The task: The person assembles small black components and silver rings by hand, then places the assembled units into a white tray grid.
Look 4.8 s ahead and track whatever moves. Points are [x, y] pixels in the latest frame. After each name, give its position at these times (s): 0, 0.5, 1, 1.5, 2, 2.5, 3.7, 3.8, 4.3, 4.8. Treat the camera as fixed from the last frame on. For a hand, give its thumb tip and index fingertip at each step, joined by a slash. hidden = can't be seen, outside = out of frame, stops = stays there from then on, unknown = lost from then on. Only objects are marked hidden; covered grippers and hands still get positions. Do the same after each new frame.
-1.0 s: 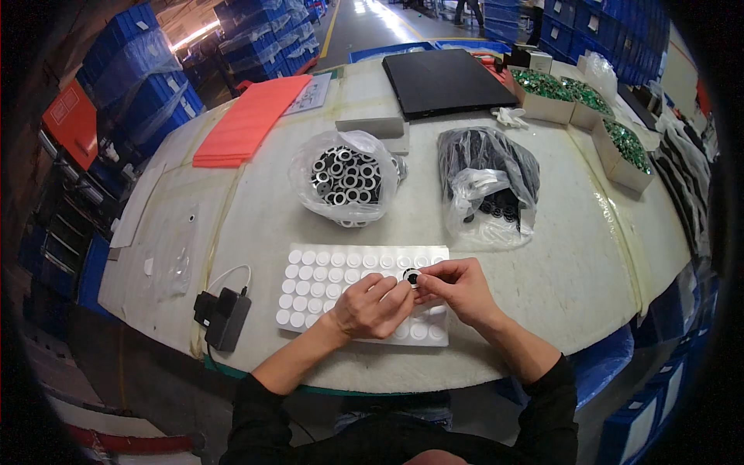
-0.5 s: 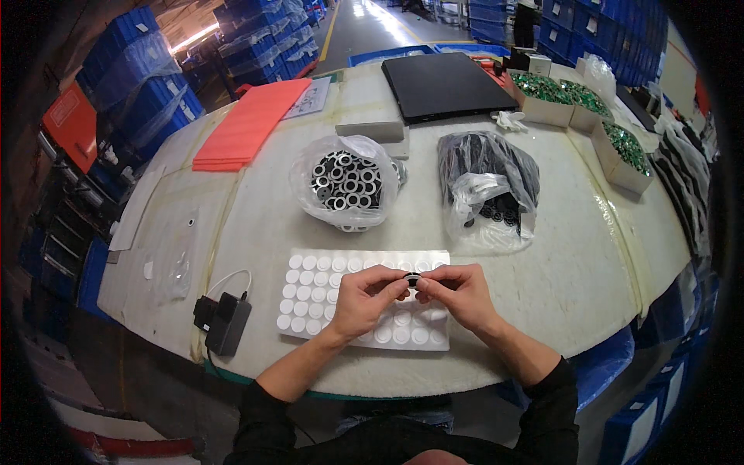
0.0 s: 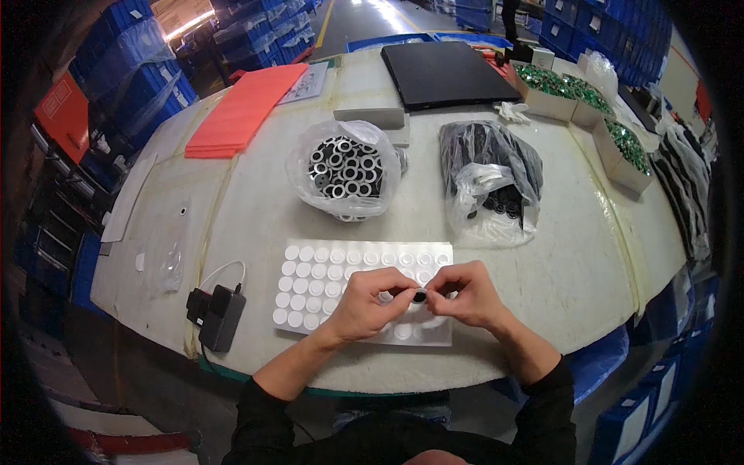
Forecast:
black round component with white ring: [420, 296] [417, 294] [419, 285] [382, 260] [373, 250] hidden hidden hidden hidden hidden
small black round component: hidden hidden hidden hidden hidden [480, 218] [438, 255] [438, 256] [418, 279] [413, 279]
white adhesive ring: hidden hidden hidden hidden hidden hidden [301, 318] [301, 318] [293, 311] [389, 286]
left hand: [410, 293]/[415, 288] [409, 295]/[417, 284] [413, 291]/[421, 275] [377, 268]/[383, 255] [367, 246]/[369, 239] [309, 148]/[303, 147] [296, 328]/[296, 314] [295, 329]/[296, 316] [285, 317]/[285, 309] [378, 282]/[379, 277]
right hand: [429, 295]/[428, 294] [425, 292]/[430, 290] [424, 276]/[429, 282] [488, 211]/[493, 212] [482, 214]/[485, 204] [474, 223]/[478, 212] [442, 261]/[442, 252] [442, 263]/[442, 253] [426, 284]/[424, 273] [423, 282]/[419, 279]

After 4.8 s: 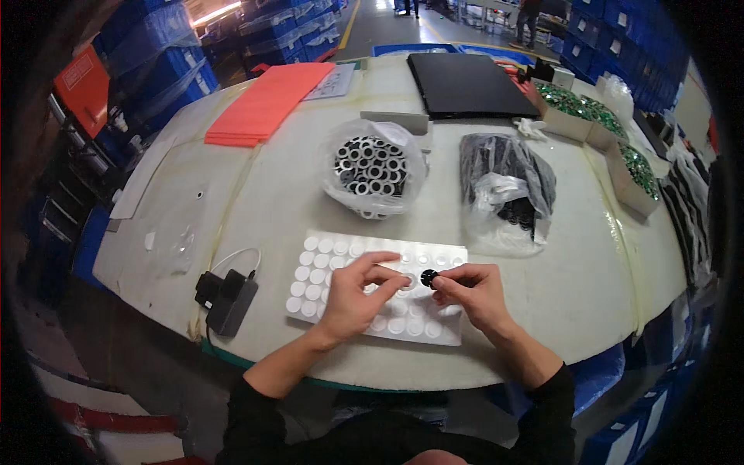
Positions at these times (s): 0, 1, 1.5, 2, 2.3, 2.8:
white adhesive ring: [407, 281] [432, 281] [434, 284] [436, 282] [432, 283] [431, 292]
left hand: [397, 277]/[399, 273] [422, 283]/[428, 272] [427, 290]/[433, 279] [430, 290]/[438, 277] [426, 283]/[432, 274] [424, 290]/[431, 284]

